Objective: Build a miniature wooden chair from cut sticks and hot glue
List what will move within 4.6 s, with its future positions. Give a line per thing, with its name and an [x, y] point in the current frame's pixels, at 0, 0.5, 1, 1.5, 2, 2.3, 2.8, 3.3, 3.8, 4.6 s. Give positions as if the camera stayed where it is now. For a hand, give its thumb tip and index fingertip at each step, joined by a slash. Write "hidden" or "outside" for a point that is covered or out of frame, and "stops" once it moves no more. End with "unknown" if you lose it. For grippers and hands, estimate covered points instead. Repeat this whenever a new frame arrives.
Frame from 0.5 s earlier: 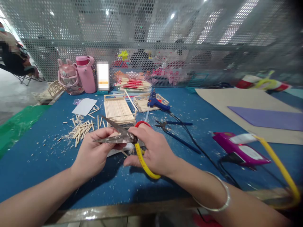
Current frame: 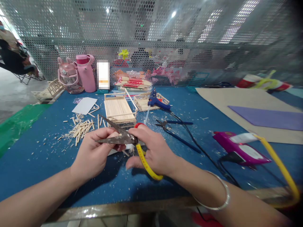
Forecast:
scissors with red and yellow handles: [135, 140] [135, 141] [138, 133] [178, 153] stops
short wooden stick piece: hidden hidden [119, 134] [120, 130] [125, 137] [133, 130] [127, 137] [129, 140] [132, 136] hidden
left hand: [120, 137]/[122, 147] [123, 136]/[122, 145] [121, 129]/[121, 137] [121, 128]/[122, 134] [124, 137]/[127, 146] [124, 138]/[123, 139] [129, 136]/[133, 139] [134, 140]/[128, 147] [130, 140]/[132, 139] [127, 141]/[128, 144]
right hand: [125, 171]/[125, 135] [125, 167]/[127, 136] [126, 155]/[128, 128] [181, 163]/[175, 149] [123, 141]/[121, 140] [134, 131]/[134, 135] [129, 136]/[124, 136] [129, 140]/[125, 141] [135, 134]/[136, 136] [134, 134]/[136, 138]

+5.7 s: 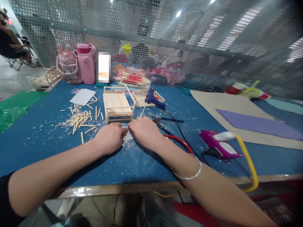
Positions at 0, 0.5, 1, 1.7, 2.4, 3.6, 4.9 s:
miniature wooden chair frame: [118, 105] [118, 105] [118, 105] [118, 105] [118, 105] [116, 112] [117, 115]
short wooden stick piece: hidden [130, 129] [125, 127] [132, 121] [129, 120] [114, 109] [113, 111]
left hand: [124, 132]/[124, 136] [129, 131]/[127, 133] [129, 129]/[125, 139] [127, 131]/[115, 133] [88, 105]/[85, 86] [115, 113]/[118, 109] [114, 113]/[117, 112]
right hand: [133, 128]/[133, 132] [129, 125]/[129, 129] [126, 126]/[127, 131] [134, 120]/[134, 123] [131, 119]/[130, 122] [117, 110]/[113, 111] [116, 109]/[114, 111]

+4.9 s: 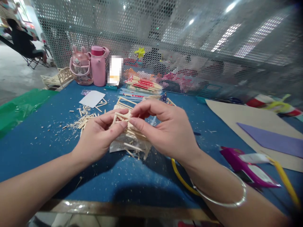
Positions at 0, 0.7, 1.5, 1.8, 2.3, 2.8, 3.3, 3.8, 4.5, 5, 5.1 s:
scissors with red and yellow handles: [181, 163] [181, 163] [181, 163] [181, 163] [181, 163] [181, 163] [181, 163] [181, 163] [181, 163] [176, 149] [177, 150]
miniature wooden chair frame: [131, 124] [130, 123] [129, 120] [129, 119] [132, 121] [134, 120] [133, 120] [136, 115] [129, 105] stops
short wooden stick piece: [128, 120] [128, 119] [124, 117] [125, 115] [138, 110] [154, 109] [158, 106] [161, 104] [156, 142] [132, 132] [132, 127]
left hand: [128, 121]/[131, 120] [127, 121]/[131, 115] [121, 112]/[129, 111] [123, 110]/[130, 112] [121, 116]/[123, 117] [126, 140]/[128, 131] [125, 138]/[127, 131] [128, 129]/[127, 128] [152, 145]/[157, 148] [134, 130]/[130, 131] [134, 130]/[131, 129]
right hand: [131, 118]/[130, 119] [130, 117]/[126, 120] [131, 121]/[122, 120] [131, 117]/[125, 117] [140, 113]/[135, 111] [159, 106]/[156, 112] [139, 113]/[137, 114] [160, 98]/[160, 106] [160, 137]/[154, 150] [182, 160]/[181, 152] [184, 164]/[178, 150]

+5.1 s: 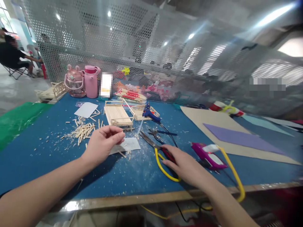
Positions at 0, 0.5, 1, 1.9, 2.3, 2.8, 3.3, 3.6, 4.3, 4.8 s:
scissors with red and yellow handles: [159, 148] [161, 133] [136, 132] [129, 134] [129, 136] [130, 136] [132, 134] [139, 132] [139, 130] [128, 136]
short wooden stick piece: [123, 131] [122, 130] [126, 134] hidden hidden hidden [124, 134] [126, 137] [126, 136] hidden
left hand: [125, 134]/[122, 133] [124, 130]/[124, 130] [127, 133]/[125, 138] [125, 130]/[123, 130] [123, 131]/[121, 136] [123, 135]/[124, 138] [127, 133]/[124, 143] [129, 136]/[124, 149] [127, 134]/[126, 139] [122, 130]/[120, 130]
right hand: [164, 158]/[160, 148] [149, 140]/[146, 127] [125, 137]/[128, 126] [119, 150]/[124, 130] [119, 151]/[123, 129] [119, 155]/[124, 131] [122, 147]/[123, 133] [125, 139]/[130, 128] [127, 137]/[131, 126] [116, 154]/[122, 132]

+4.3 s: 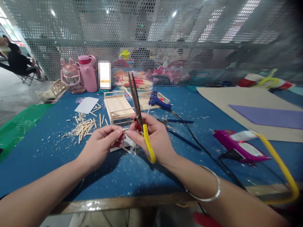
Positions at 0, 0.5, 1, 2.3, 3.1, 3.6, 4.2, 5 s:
scissors with red and yellow handles: [141, 123] [129, 130] [129, 132] [130, 133] [131, 131] [132, 132] stops
left hand: [124, 129]/[125, 134] [116, 125]/[116, 124] [118, 128]/[120, 128] [121, 131]/[124, 133] [119, 129]/[118, 129] [120, 129]/[120, 135] [118, 128]/[121, 134] [120, 130]/[124, 137]
right hand: [125, 132]/[130, 119] [114, 153]/[120, 126] [113, 157]/[119, 124] [117, 168]/[120, 127] [119, 162]/[124, 126] [119, 167]/[122, 125] [119, 164]/[122, 124] [120, 164]/[122, 124]

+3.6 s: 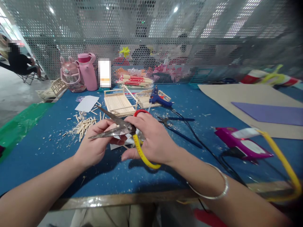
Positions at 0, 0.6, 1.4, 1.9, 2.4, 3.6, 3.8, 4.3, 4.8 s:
scissors with red and yellow handles: [132, 129] [132, 130] [132, 131] [132, 131] [133, 132] [133, 130] [133, 129] [133, 125] [143, 117]
short wooden stick piece: hidden hidden hidden hidden hidden hidden hidden [119, 126] [127, 129]
left hand: [120, 126]/[120, 132] [117, 126]/[121, 132] [120, 127]/[124, 134] [121, 128]/[121, 136] [121, 128]/[122, 137] [121, 126]/[120, 134] [121, 126]/[120, 133] [122, 124]/[122, 127] [125, 133]/[132, 129]
right hand: [119, 164]/[122, 123] [119, 161]/[122, 122] [121, 161]/[122, 122] [122, 163]/[123, 121] [122, 166]/[122, 124] [121, 150]/[126, 123] [122, 149]/[127, 123] [119, 153]/[123, 123] [127, 130]/[133, 117]

